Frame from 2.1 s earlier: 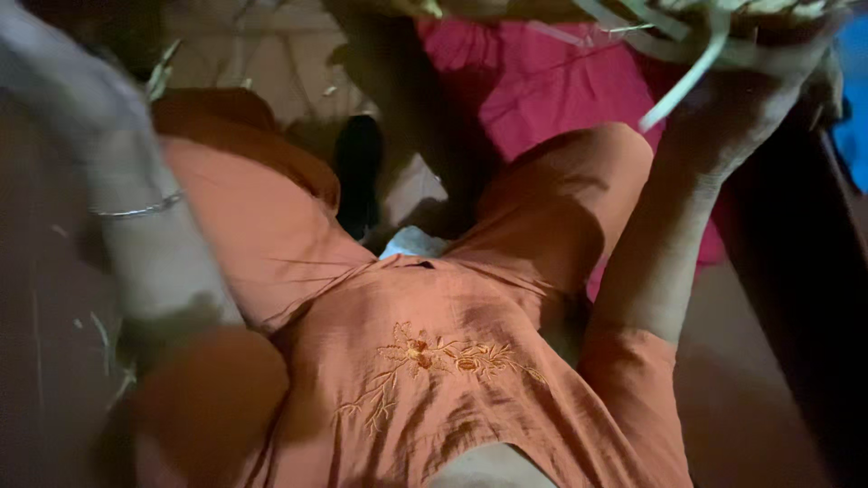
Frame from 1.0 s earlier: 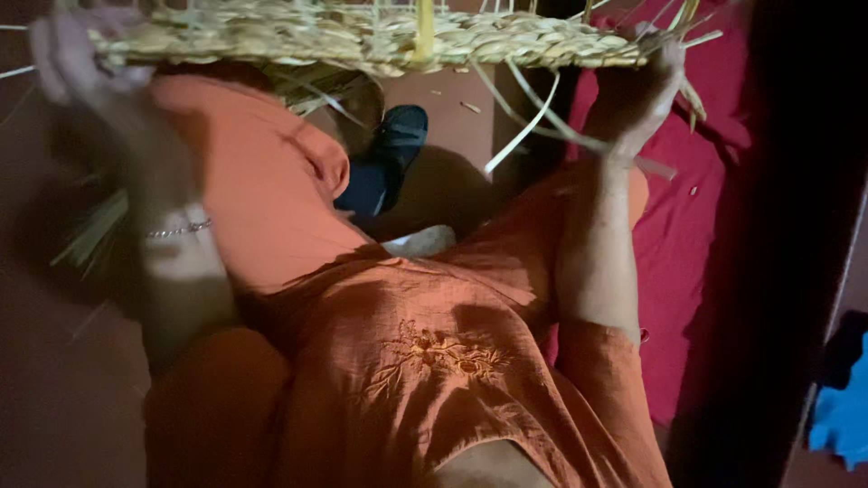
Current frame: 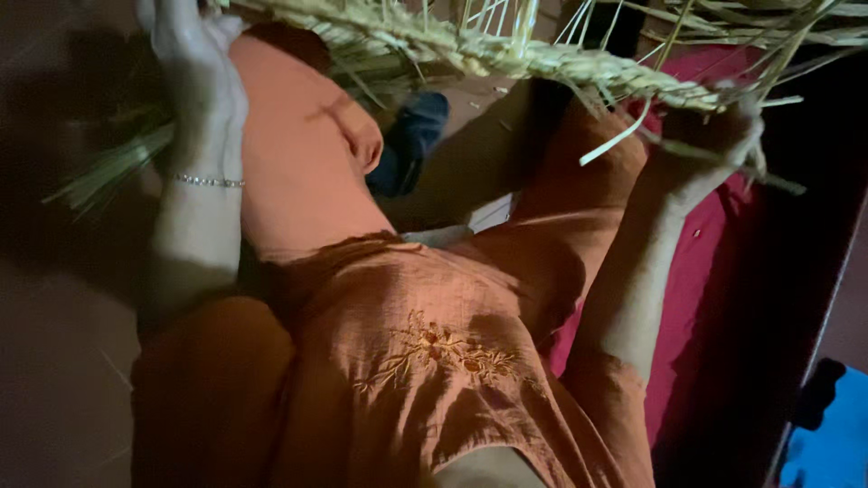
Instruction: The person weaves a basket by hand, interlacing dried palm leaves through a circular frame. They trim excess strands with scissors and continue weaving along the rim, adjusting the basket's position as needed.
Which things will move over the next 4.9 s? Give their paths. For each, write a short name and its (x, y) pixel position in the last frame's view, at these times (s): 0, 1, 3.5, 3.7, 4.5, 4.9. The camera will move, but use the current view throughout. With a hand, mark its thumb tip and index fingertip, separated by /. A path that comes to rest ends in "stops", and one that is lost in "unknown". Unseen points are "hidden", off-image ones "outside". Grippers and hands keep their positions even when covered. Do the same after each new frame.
partly woven basket with frame: (495, 49) (472, 112) (502, 39) (506, 49) (490, 6) (492, 5)
bundle of dried leaves and thin strands: (136, 156) (136, 156) (136, 156) outside (196, 130) (274, 305)
right hand: (756, 118)/(729, 88) (647, 100)/(634, 92) (375, 125)/(372, 103) (384, 126)/(376, 105) (366, 85)/(355, 29) (363, 84)/(343, 21)

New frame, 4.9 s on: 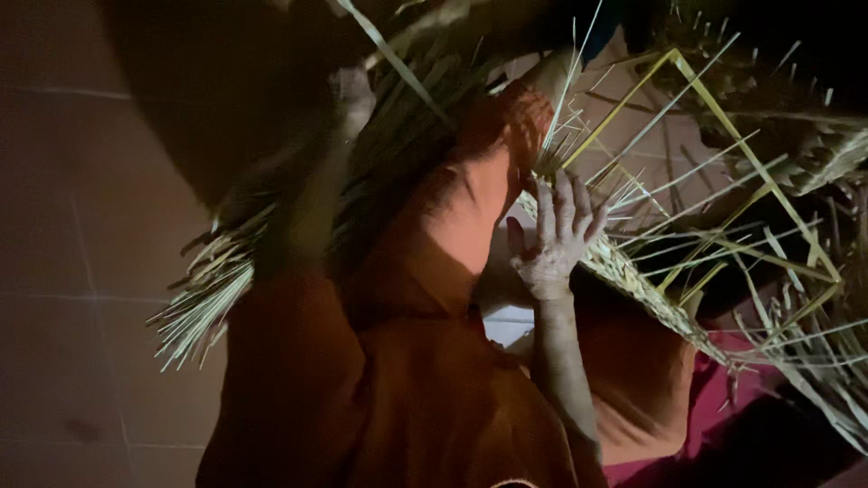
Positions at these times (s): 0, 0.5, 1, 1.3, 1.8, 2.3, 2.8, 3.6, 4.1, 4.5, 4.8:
partly woven basket with frame: (644, 258) (622, 328) stops
wide dried leaf strip: (414, 30) (442, 139) (587, 382) (590, 383) (569, 384) (561, 388) (578, 382) (566, 411) (565, 428) (579, 437) (585, 431)
left hand: (360, 62)/(360, 65) (358, 161)/(363, 157) (581, 370)/(609, 383) (589, 372)/(615, 389) (567, 401)/(564, 395) (566, 399)/(570, 394) (579, 395)/(594, 383) (563, 413)/(587, 409) (551, 445)/(593, 427) (566, 454)/(609, 442) (574, 443)/(612, 437)
right hand: (509, 219)/(539, 175) (525, 295)/(545, 267) (631, 458)/(658, 450) (580, 434)/(590, 427) (571, 419)/(581, 416) (577, 423)/(566, 420) (573, 417)/(570, 405) (581, 425)/(584, 426) (579, 423)/(588, 427) (586, 423)/(600, 424) (587, 422)/(600, 424)

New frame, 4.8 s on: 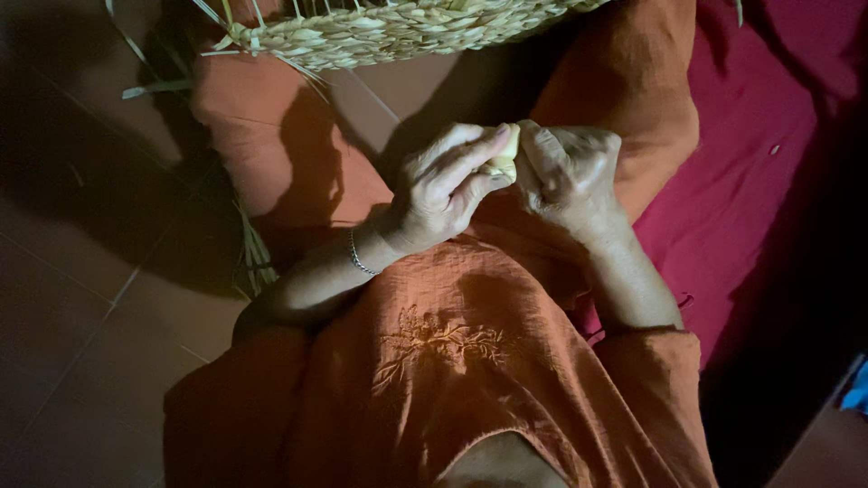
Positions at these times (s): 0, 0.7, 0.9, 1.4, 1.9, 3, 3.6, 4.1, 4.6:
partly woven basket with frame: (431, 23) (431, 23) (431, 23) (431, 23) (431, 23) (431, 23) (431, 23) (431, 23) outside
wide dried leaf strip: (503, 155) (495, 139) (496, 121) (520, 110) (542, 159) (763, 158) outside outside outside
left hand: (507, 177)/(507, 130) (486, 141)/(489, 129) (476, 113)/(484, 105) (484, 130)/(499, 91) (511, 188)/(487, 185) (324, 94)/(324, 78) outside outside (138, 12)/(153, 17)
right hand: (515, 144)/(519, 131) (497, 150)/(498, 141) (522, 143)/(533, 125) (609, 107)/(593, 48) (807, 21)/(761, 32) outside outside outside (372, 14)/outside

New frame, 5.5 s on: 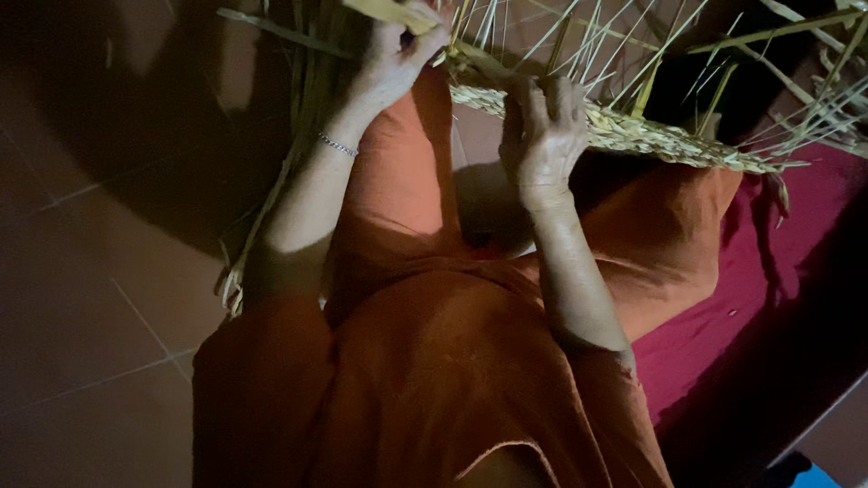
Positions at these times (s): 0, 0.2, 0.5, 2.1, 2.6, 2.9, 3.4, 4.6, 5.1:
wide dried leaf strip: (458, 46) (468, 31) (450, 17) (486, 87) (515, 113) (456, 115) (512, 100) (509, 90) (508, 87)
left hand: (446, 29)/(445, 26) (457, 44)/(461, 29) (457, 35)/(433, 21) unknown
right hand: (515, 93)/(520, 83) (495, 71)/(509, 29) (498, 53)/(511, 6) (512, 140)/(543, 96) (546, 116)/(528, 114) (512, 84)/(547, 33) (483, 117)/(477, 84) (539, 110)/(540, 109) (522, 135)/(540, 111)

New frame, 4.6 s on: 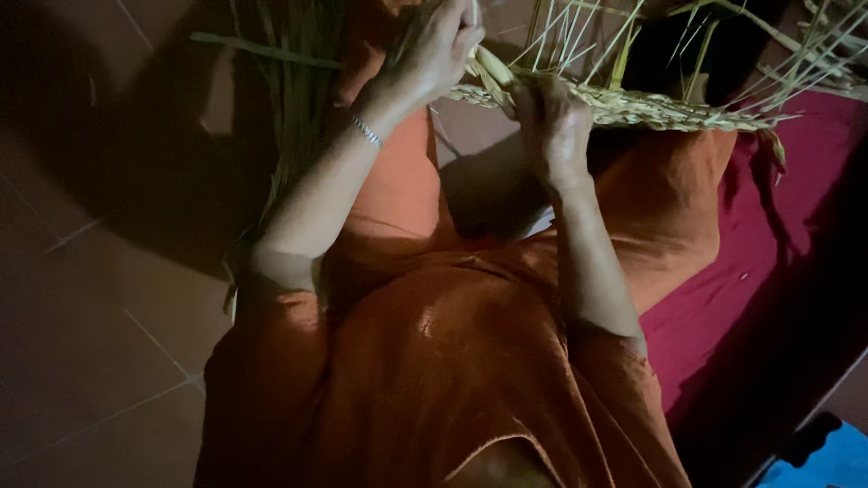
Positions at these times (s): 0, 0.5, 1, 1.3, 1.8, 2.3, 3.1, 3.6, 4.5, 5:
partly woven basket with frame: (599, 95) (602, 95) (595, 98) (600, 100) (591, 100) (596, 100) (596, 95) (592, 64) (582, 59) (594, 96)
wide dried leaf strip: (494, 73) (494, 70) (500, 66) (512, 57) (514, 73) (493, 78) (498, 75) (515, 45) (501, 43) (515, 86)
long dried leaf strip: hidden hidden hidden hidden hidden hidden hidden hidden (287, 81) (477, 122)
left hand: (480, 25)/(467, 20) (482, 40)/(477, 40) (460, 13)/(449, 22) (493, 50)/(495, 32) (475, 81)/(495, 61) (471, 82)/(469, 83) (513, 37)/(503, 47) (290, 49)/(287, 56) (284, 111)/(276, 110) (422, 139)/(427, 134)
right hand: (527, 89)/(528, 88) (512, 117)/(527, 90) (530, 57)/(533, 63) (515, 83)/(534, 66) (510, 97)/(497, 70) (505, 66)/(532, 74) (528, 73)/(545, 88) (574, 57)/(581, 72) (586, 92)/(572, 107) (528, 122)/(519, 103)

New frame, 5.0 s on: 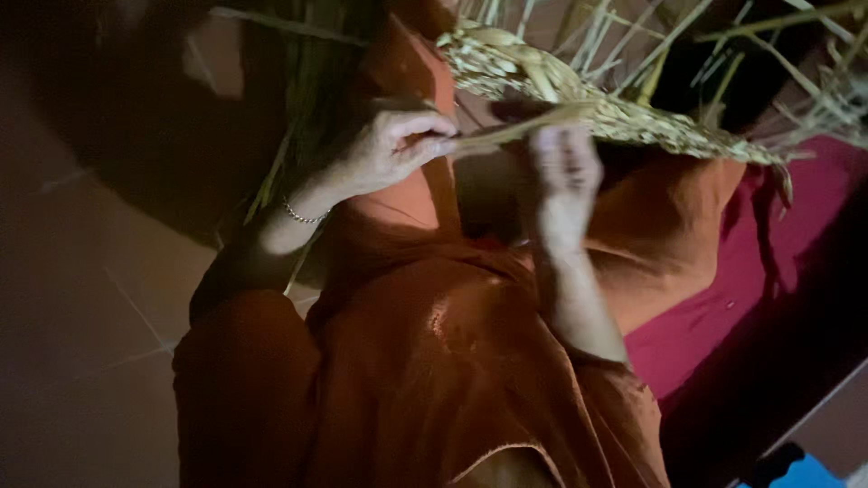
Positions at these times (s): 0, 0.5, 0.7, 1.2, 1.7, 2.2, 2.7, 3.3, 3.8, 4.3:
long dried leaf strip: (502, 131) (663, 190) (567, 116) (537, 70) (511, 98) (544, 136) (537, 47) (640, 89) (680, 142) (648, 186)
left hand: (443, 140)/(448, 135) (530, 72)/(538, 51) (525, 73)/(524, 72) (504, 92)/(498, 93) (512, 54)/(492, 57) (506, 83)/(535, 76) (507, 64)/(523, 48) (530, 77)/(534, 58) (529, 92)/(534, 86) (531, 67)/(512, 71)
right hand: (553, 139)/(546, 119) (693, 227)/(702, 213) (585, 131)/(601, 137) (532, 84)/(556, 79) (536, 125)/(561, 116) (568, 172)/(558, 174) (560, 91)/(564, 58) (528, 124)/(533, 105) (589, 107)/(618, 94) (541, 162)/(559, 140)

